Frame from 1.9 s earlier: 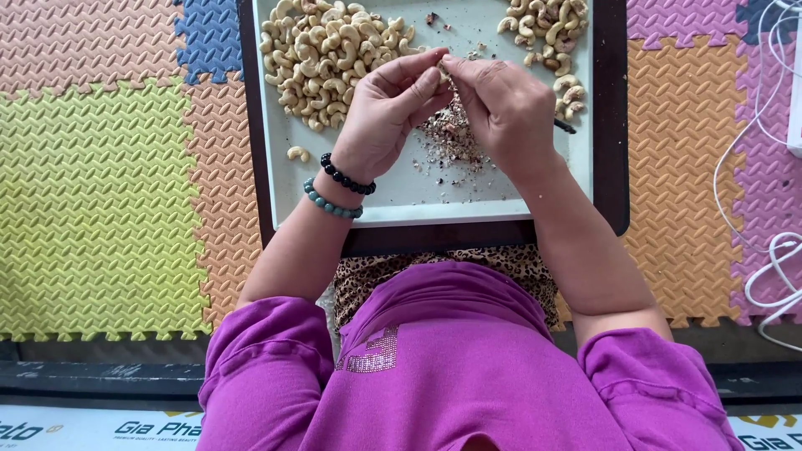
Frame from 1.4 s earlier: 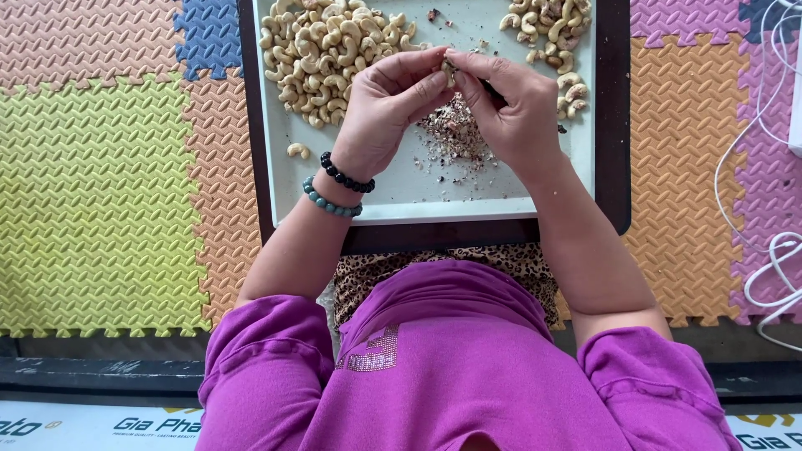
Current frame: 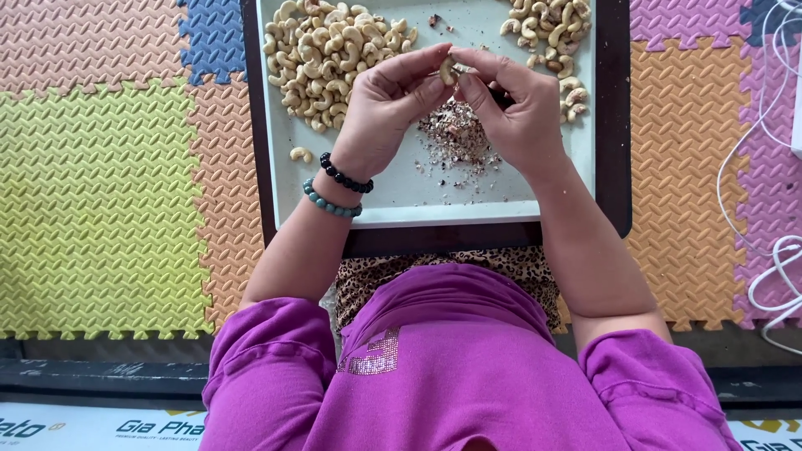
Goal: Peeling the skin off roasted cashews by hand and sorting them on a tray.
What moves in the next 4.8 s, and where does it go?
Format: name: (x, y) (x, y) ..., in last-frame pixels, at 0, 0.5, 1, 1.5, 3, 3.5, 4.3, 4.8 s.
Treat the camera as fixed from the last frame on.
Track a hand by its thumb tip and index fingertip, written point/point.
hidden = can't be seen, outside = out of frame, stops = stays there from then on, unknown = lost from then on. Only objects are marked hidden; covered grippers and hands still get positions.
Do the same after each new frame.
small black-handled peeling knife: (501, 96) (500, 95) (501, 99) (503, 100) (586, 48) (507, 69) (496, 105) (490, 107)
cashew nut: hidden hidden hidden hidden hidden (449, 59) (438, 75) (439, 69)
left hand: (438, 88)/(440, 47) (434, 94)/(442, 56) (432, 89)/(445, 58) (433, 88)/(446, 54) (385, 51)/(383, 35) (447, 78)/(451, 48) (428, 82)/(440, 63) (428, 78)/(435, 58)
right hand: (459, 85)/(457, 52) (460, 76)/(457, 58) (462, 74)/(457, 59) (463, 78)/(456, 63) (539, 26)/(546, 15) (450, 76)/outside (452, 97)/(446, 81) (451, 85)/(445, 65)

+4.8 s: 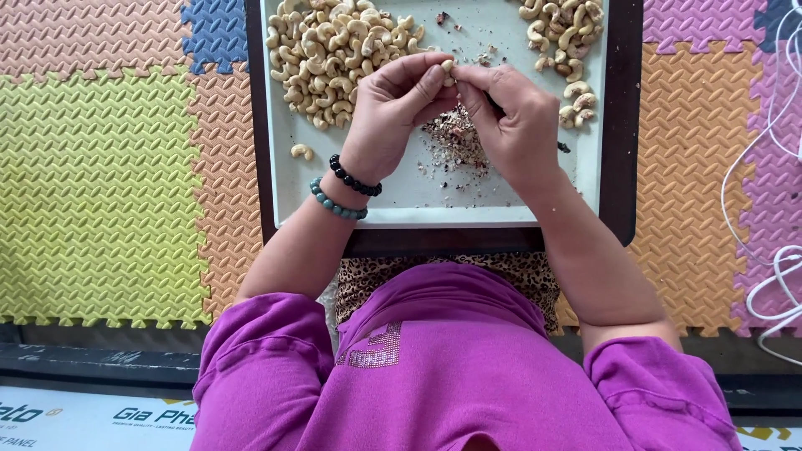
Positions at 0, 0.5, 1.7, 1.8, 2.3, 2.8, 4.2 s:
small black-handled peeling knife: (499, 109) (506, 90) (506, 101) (506, 101) (505, 98) (510, 99) (504, 105)
cashew nut: (447, 69) (436, 56) (456, 66) (457, 66) (457, 66) (457, 56) (448, 63)
left hand: (436, 78)/(444, 58) (425, 66)/(437, 49) (453, 91)/(451, 50) (451, 91)/(449, 49) (453, 90)/(452, 51) (441, 78)/(450, 39) (437, 65)/(445, 39)
right hand: (460, 85)/(455, 66) (474, 75)/(468, 50) (460, 86)/(468, 51) (462, 87)/(468, 51) (466, 82)/(469, 53) (468, 78)/(468, 50) (460, 89)/(457, 65)

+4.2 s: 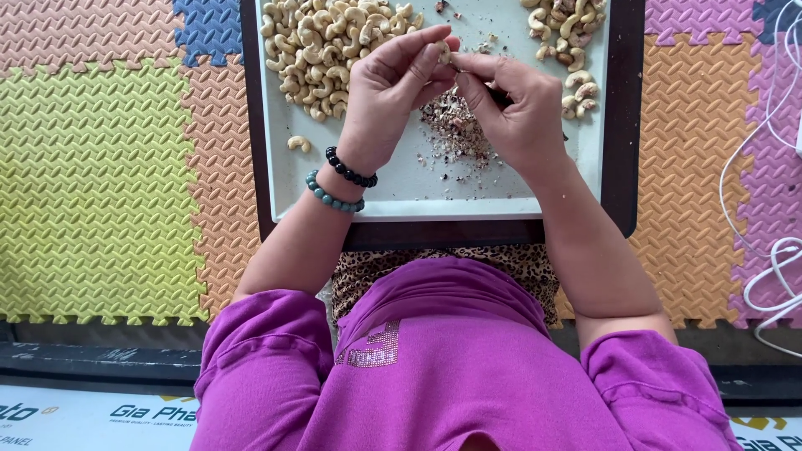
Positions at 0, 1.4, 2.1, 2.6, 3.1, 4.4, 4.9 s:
small black-handled peeling knife: (501, 96) (505, 93) (502, 91) (508, 90) (510, 93) (524, 93) (523, 95)
cashew nut: (444, 54) (454, 57) (453, 54) (451, 57) (455, 60) stops
left hand: (433, 56)/(441, 29) (448, 82)/(450, 42) (448, 80)/(451, 44) (450, 79)/(452, 40) (451, 86)/(451, 53) (450, 86)/(455, 69) (449, 85)/(454, 66)
right hand: (456, 81)/(453, 56) (459, 84)/(463, 51) (464, 74)/(465, 49) (460, 80)/(467, 43) (463, 75)/(461, 47) (469, 68)/(463, 49) (466, 68)/(463, 50)

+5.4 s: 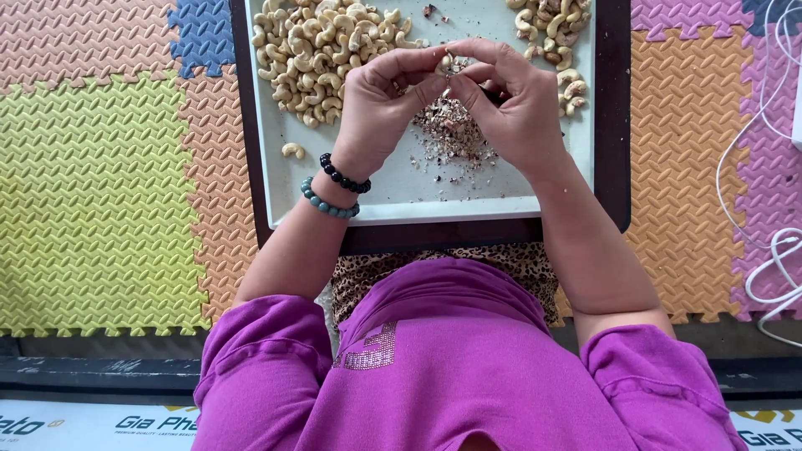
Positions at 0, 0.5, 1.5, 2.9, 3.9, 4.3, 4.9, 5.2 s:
small black-handled peeling knife: (499, 94) (517, 95) (513, 93) (490, 93) (497, 91) (489, 94) stops
cashew nut: (447, 63) (448, 66) (449, 64) (438, 48) (438, 68) stops
left hand: (442, 88)/(439, 55) (436, 80)/(443, 67) (433, 76)/(438, 68) (427, 73)/(430, 62) (426, 70)/(432, 51) (418, 68)/(426, 45) stops
right hand: (447, 84)/(452, 49) (459, 65)/(456, 50) (461, 61)/(458, 45) (450, 67)/(447, 52) (456, 70)/(453, 51) (448, 80)/(445, 57) (450, 74)/(445, 64) (447, 81)/(443, 59)

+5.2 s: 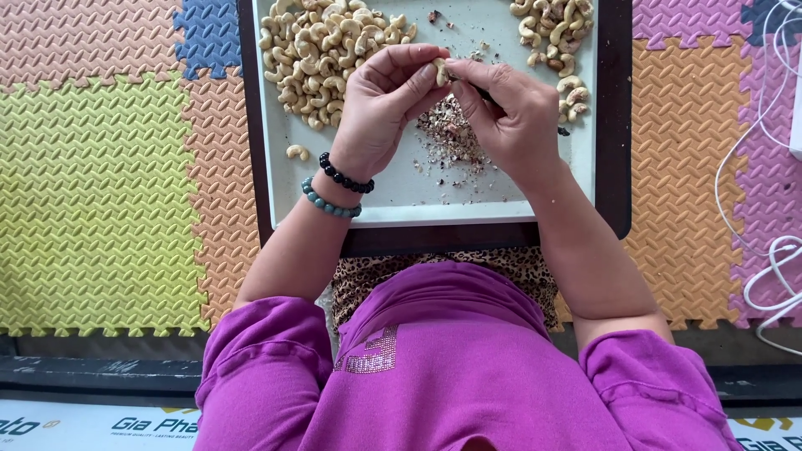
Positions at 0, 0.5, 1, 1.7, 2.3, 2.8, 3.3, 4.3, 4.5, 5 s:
small black-handled peeling knife: (494, 100) (498, 100) (502, 101) (604, 29) (546, 56) (517, 82) (513, 62) (500, 101) (495, 105) (493, 99)
cashew nut: hidden hidden hidden hidden (501, 52) (459, 73) (452, 64) (447, 60) stops
left hand: (426, 74)/(432, 52) (431, 78)/(435, 56) (435, 82)/(437, 60) (361, 18)/(358, 3) (443, 82)/(446, 53) (450, 88)/(453, 66) (449, 81)/(446, 38) (437, 72)/(444, 55) (434, 70)/(443, 52) (430, 71)/(441, 55)
right hand: (452, 86)/(449, 64) (454, 87)/(454, 67) (456, 92)/(456, 71) (567, 10)/(588, 15) (500, 40)/outside (456, 83)/(495, 8) (469, 66)/outside (461, 83)/(456, 60) (459, 77)/(456, 57) (460, 70)/(457, 48)

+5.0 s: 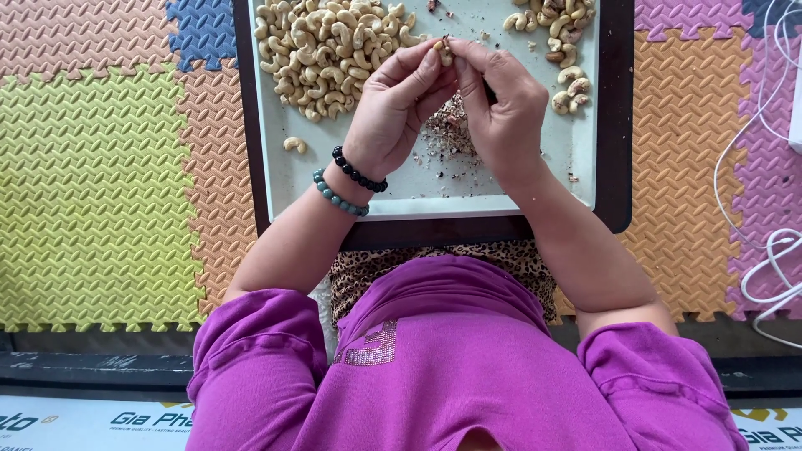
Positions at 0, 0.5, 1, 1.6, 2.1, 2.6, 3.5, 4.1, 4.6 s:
cashew nut: (444, 53) (445, 50) (449, 49) (445, 59) (446, 65) (446, 63) (447, 71) (446, 59) (442, 62)
left hand: (426, 64)/(438, 48) (432, 60)/(439, 34) (448, 77)/(441, 40) (446, 82)/(442, 52) (451, 86)/(445, 55) (450, 82)/(441, 52) (451, 88)/(448, 59) (437, 70)/(440, 47) (425, 67)/(437, 46)
right hand: (456, 63)/(454, 40) (454, 72)/(457, 37) (456, 75)/(460, 39) (458, 66)/(450, 47) (459, 74)/(454, 50) (456, 79)/(458, 47) (463, 83)/(457, 58) (456, 84)/(455, 61) (457, 84)/(450, 55)

